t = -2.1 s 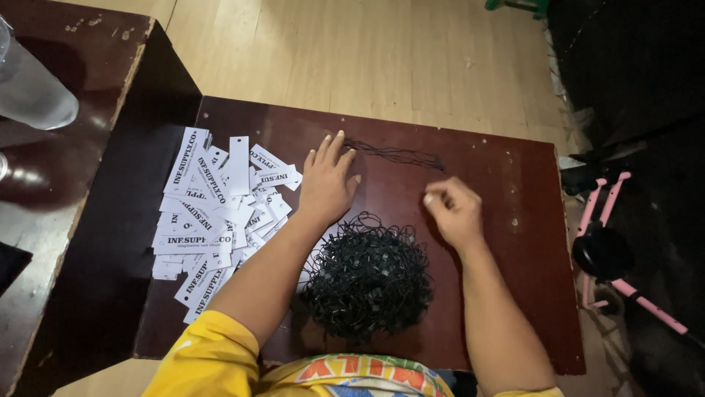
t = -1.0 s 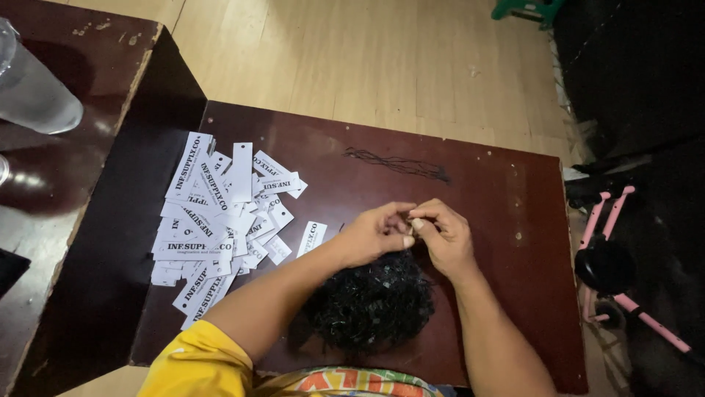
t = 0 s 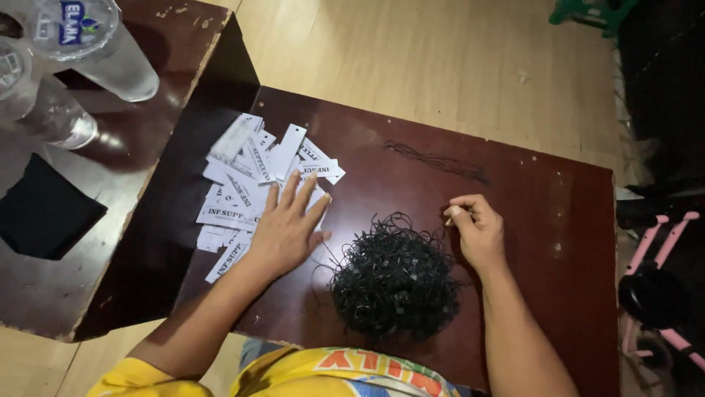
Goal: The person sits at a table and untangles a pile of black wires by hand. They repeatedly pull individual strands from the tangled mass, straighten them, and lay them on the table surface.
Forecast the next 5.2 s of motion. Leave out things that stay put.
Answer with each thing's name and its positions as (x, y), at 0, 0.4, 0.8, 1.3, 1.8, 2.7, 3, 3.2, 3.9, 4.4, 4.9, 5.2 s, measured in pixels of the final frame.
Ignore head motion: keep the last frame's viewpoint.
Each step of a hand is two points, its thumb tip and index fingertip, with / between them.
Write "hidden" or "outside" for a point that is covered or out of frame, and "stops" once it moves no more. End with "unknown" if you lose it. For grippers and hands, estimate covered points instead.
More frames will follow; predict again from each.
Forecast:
tangled pile of black wires: (393, 280) (393, 280) (398, 284) (398, 284) (417, 285) (410, 281) stops
left hand: (327, 231)/(328, 196) (353, 211)/(354, 183) (436, 241)/(439, 199) (434, 234)/(439, 223) (427, 301)/(456, 253) (417, 209)/(421, 188) (424, 231)/(427, 228) (408, 211)/(414, 213) (406, 205)/(416, 202) (405, 220)/(415, 202) (399, 191)/(402, 188) (391, 183)/(394, 186)
right hand: (455, 208)/(452, 203) (462, 208)/(458, 206) (439, 225)/(440, 221) (463, 209)/(461, 208) (457, 215)/(459, 209) (458, 212)/(457, 206) (453, 211)/(451, 207) (472, 204)/(471, 200) (489, 201)/(489, 194) (507, 199)/(508, 191) (474, 208)/(474, 202) (498, 201)/(499, 194)

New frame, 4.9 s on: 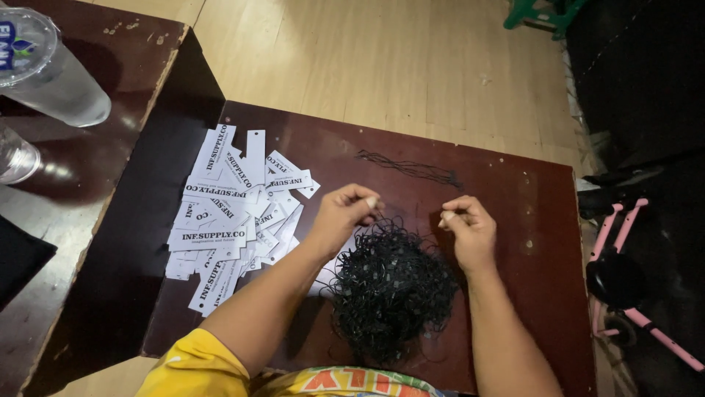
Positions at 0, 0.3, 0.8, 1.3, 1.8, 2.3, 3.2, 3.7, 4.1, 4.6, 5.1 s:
left hand: (376, 201)/(379, 198) (367, 193)/(370, 195) (362, 190)/(364, 192) (362, 187)/(364, 189) (367, 191)/(368, 192) (376, 202)/(378, 197) (398, 224)/(396, 225) (388, 209)/(389, 219) (391, 213)/(392, 223) (399, 224)/(397, 237) (403, 228)/(400, 222)
right hand: (449, 211)/(449, 206) (471, 204)/(472, 196) (486, 202)/(489, 195) (474, 203)/(477, 195) (417, 225)/(411, 213) (399, 233)/(398, 238) (409, 227)/(407, 238) (420, 222)/(415, 231) (420, 219)/(411, 222) (402, 231)/(403, 230) (413, 224)/(410, 229)

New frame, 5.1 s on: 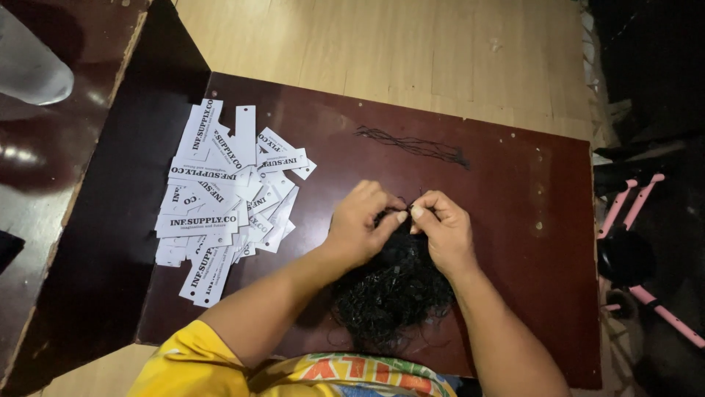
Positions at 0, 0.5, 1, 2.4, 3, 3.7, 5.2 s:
right hand: (415, 208)/(412, 213) (413, 210)/(408, 212) (411, 211)/(406, 213) (414, 214)/(408, 215) (423, 205)/(415, 196) (412, 214)/(408, 217) (400, 219)/(399, 211)

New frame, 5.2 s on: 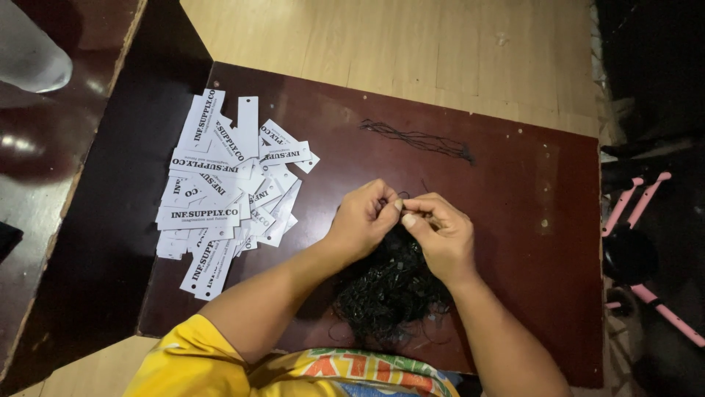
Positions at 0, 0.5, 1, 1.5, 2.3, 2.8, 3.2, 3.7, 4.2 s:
left hand: (398, 203)/(393, 207) (403, 209)/(398, 216) (405, 209)/(398, 214) (399, 203)/(398, 210) (399, 202)/(402, 201) (406, 210)/(406, 207) (407, 210)/(408, 208) (402, 203)/(405, 203) (401, 200)/(403, 203)
right hand: (403, 214)/(403, 207) (408, 209)/(408, 205) (412, 209)/(409, 213) (426, 200)/(427, 205) (417, 209)/(417, 198) (417, 207)/(417, 198) (418, 207)/(412, 190) (421, 205)/(419, 204) (415, 207)/(420, 204)

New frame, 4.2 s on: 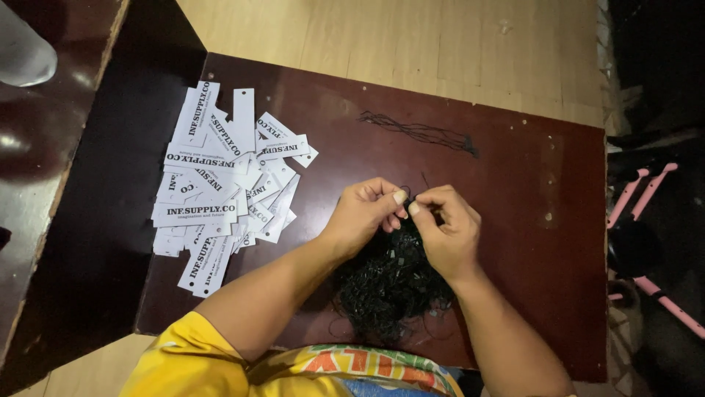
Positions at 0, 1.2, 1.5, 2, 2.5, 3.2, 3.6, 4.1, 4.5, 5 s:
left hand: (401, 194)/(404, 198) (407, 200)/(408, 201) (408, 206)/(411, 201) (412, 207)/(411, 200) (411, 205)/(407, 205) (410, 206)/(410, 204) (410, 205)/(410, 203) (412, 206)/(412, 207) (411, 208)/(410, 212) (414, 218)/(411, 217)
right hand: (415, 202)/(421, 199) (414, 202)/(416, 200) (420, 199)/(419, 201) (419, 200)/(419, 203) (416, 202)/(417, 206) (421, 201)/(421, 203) (417, 202)/(417, 206) (409, 208)/(414, 207) (413, 210)/(416, 215) (413, 215)/(415, 221)

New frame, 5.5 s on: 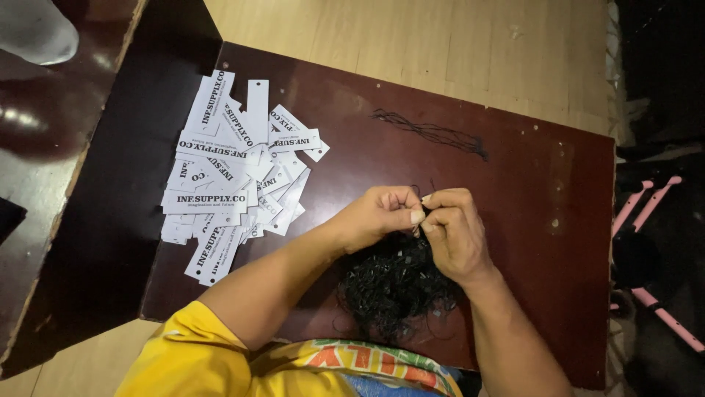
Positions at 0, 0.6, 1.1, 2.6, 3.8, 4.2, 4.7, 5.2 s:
left hand: (424, 216)/(422, 217) (407, 190)/(406, 197) (397, 176)/(396, 182) (413, 193)/(416, 197) (418, 210)/(423, 206) (425, 217)/(430, 201) (426, 228)/(429, 218) (415, 208)/(416, 195)
right hand: (428, 217)/(430, 223) (432, 214)/(434, 222) (453, 198)/(467, 196) (430, 207)/(428, 193) (444, 194)/(437, 194) (431, 208)/(434, 225) (424, 221)/(434, 236) (431, 211)/(426, 206)

